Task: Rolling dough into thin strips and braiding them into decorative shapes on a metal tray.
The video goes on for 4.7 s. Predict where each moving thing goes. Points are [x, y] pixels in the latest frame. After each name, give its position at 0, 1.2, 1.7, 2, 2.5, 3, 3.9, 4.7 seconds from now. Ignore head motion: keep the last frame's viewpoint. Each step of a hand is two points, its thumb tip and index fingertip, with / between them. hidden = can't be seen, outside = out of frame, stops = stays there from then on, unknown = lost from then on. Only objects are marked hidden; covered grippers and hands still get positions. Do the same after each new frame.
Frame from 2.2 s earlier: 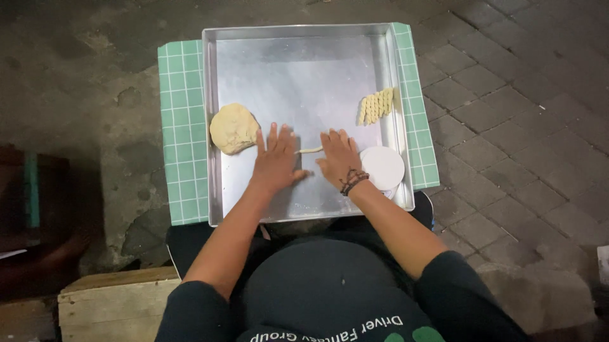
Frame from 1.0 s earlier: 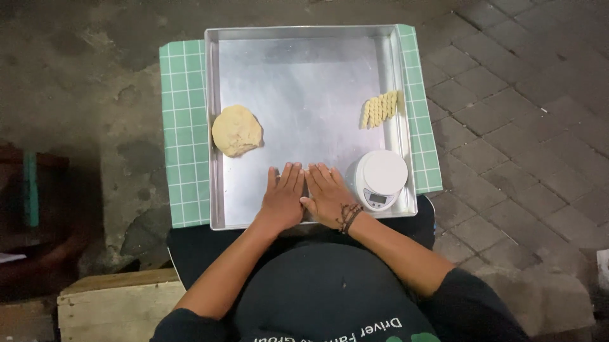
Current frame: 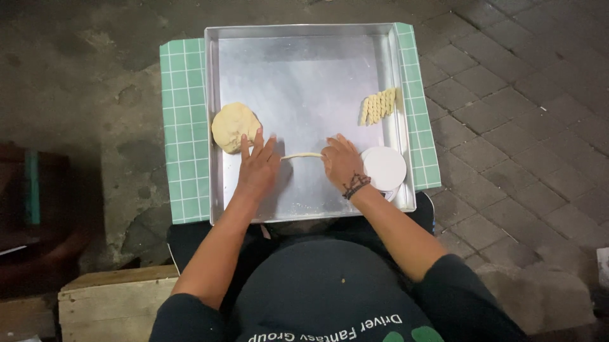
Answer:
thin dough strip: [302, 155] [304, 151] [305, 151] [306, 171] [306, 174] [302, 155] [303, 178] [304, 158]
left hand: [278, 158]/[276, 155] [304, 174]/[300, 138] [283, 156]/[277, 151] [280, 170]/[278, 167] [301, 200]/[301, 179] [307, 175]/[293, 142] [279, 182]/[278, 177] [304, 178]/[295, 146]
right hand: [321, 156]/[323, 154] [299, 165]/[309, 139] [329, 150]/[330, 150] [331, 171]/[334, 174] [301, 201]/[308, 176] [298, 164]/[309, 138] [328, 182]/[327, 176] [300, 168]/[309, 140]

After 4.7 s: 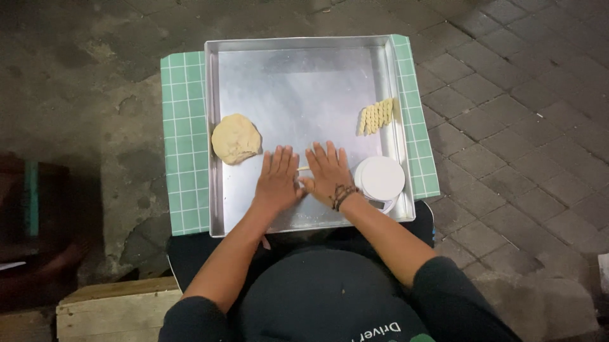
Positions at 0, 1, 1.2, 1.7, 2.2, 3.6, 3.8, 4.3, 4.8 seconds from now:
thin dough strip: [304, 169] [303, 184] [305, 185] [308, 167] [306, 161] [302, 169] [303, 164] [306, 159] [297, 165]
left hand: [304, 189]/[295, 157] [279, 186]/[278, 182] [290, 196]/[287, 184] [307, 193]/[303, 163] [293, 173]/[288, 155] [303, 186]/[298, 157] [302, 178]/[298, 145] [291, 173]/[288, 144] [283, 168]/[285, 160]
right hand: [299, 178]/[308, 151] [326, 186]/[326, 185] [322, 196]/[321, 187] [300, 190]/[311, 162] [320, 167]/[322, 154] [295, 184]/[308, 160] [296, 167]/[309, 142] [322, 147]/[320, 139] [300, 164]/[300, 164]

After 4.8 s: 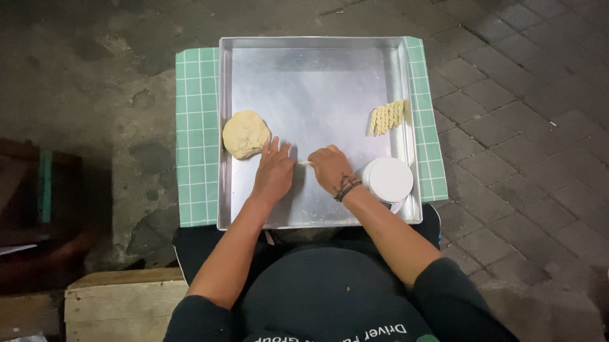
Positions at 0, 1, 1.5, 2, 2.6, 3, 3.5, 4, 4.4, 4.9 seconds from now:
thin dough strip: [304, 164] [311, 181] [311, 183] [307, 185] [306, 190] [304, 187] [305, 188] [308, 176] stops
left hand: [291, 166]/[293, 159] [310, 182]/[310, 181] [309, 192]/[307, 188] [308, 193]/[302, 187] [304, 195]/[305, 190] [307, 194]/[306, 191] [302, 191]/[303, 190] [306, 181]/[308, 179] [301, 181]/[303, 175] [304, 180]/[302, 179]
right hand: [308, 163]/[307, 163] [318, 170]/[313, 162] [317, 179]/[312, 174] [315, 185]/[309, 180] [311, 190]/[306, 187] [307, 186]/[303, 184] [308, 188]/[304, 184] [310, 174]/[308, 173] stops

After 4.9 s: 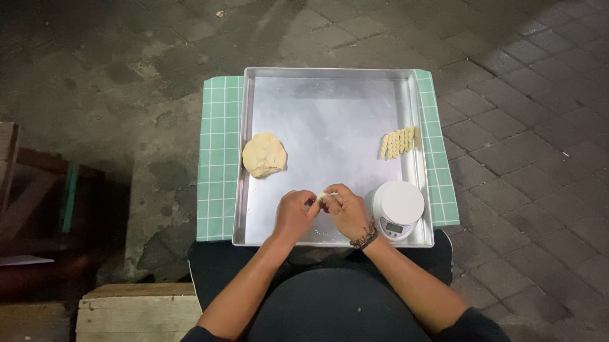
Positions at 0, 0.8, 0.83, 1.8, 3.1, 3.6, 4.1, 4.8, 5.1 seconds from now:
left hand: [318, 202]/[316, 201] [314, 201]/[315, 198] [315, 201]/[315, 198] [313, 201]/[313, 198] [310, 200]/[313, 197] [311, 203]/[315, 201] [309, 204]/[311, 201] [303, 199]/[304, 192] [303, 198]/[304, 192]
right hand: [327, 196]/[324, 193] [327, 195]/[325, 194] [328, 195]/[325, 194] [329, 195]/[327, 193] [338, 190]/[335, 188] [339, 189]/[337, 192] [336, 191]/[334, 196] [326, 203]/[326, 201] [327, 201]/[325, 202]

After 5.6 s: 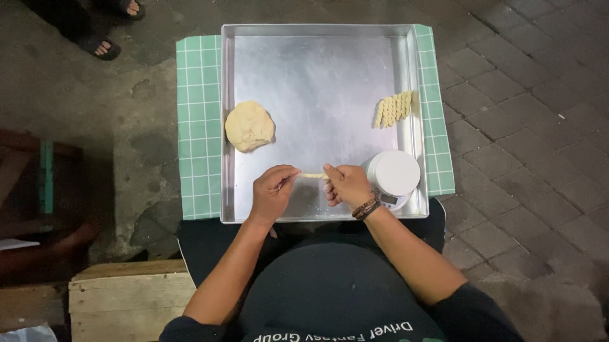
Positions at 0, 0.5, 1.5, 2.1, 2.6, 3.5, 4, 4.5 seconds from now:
thin dough strip: [313, 176] [356, 143] [373, 121] [367, 110] stops
left hand: [295, 175]/[299, 171] [344, 157]/[348, 154] [370, 134]/[374, 135] [361, 154]/[365, 151] [357, 156]/[360, 160] [221, 151]/[204, 122] [241, 147]/[224, 114] [248, 148]/[243, 120]
right hand: [324, 165]/[324, 180] [357, 131]/[361, 141] [367, 107]/[372, 110] [389, 115]/[390, 108] [367, 130]/[366, 128] [259, 152]/[257, 145] [238, 136]/[242, 123] [261, 139]/[260, 132]

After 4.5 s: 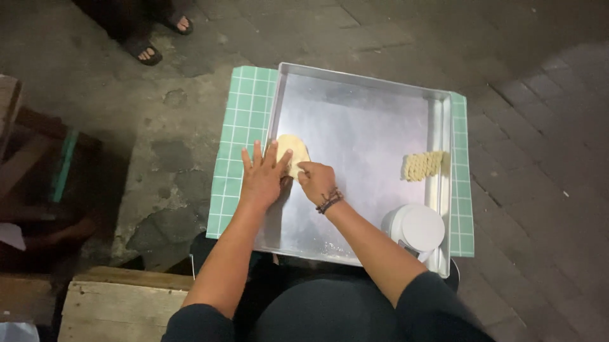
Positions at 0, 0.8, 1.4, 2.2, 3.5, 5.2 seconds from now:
small dough piece: hidden [305, 183] [300, 183] [428, 232] [417, 225] [431, 233]
left hand: [289, 180]/[290, 153] [280, 177]/[294, 160] [281, 184]/[297, 165] [290, 182]/[297, 157] [274, 184]/[292, 162] [308, 194]/[314, 176]
right hand: [298, 173]/[298, 165] [302, 184]/[302, 180] [295, 185]/[296, 179] [423, 224]/[429, 222] [297, 177]/[299, 175] [428, 231]/[431, 227]

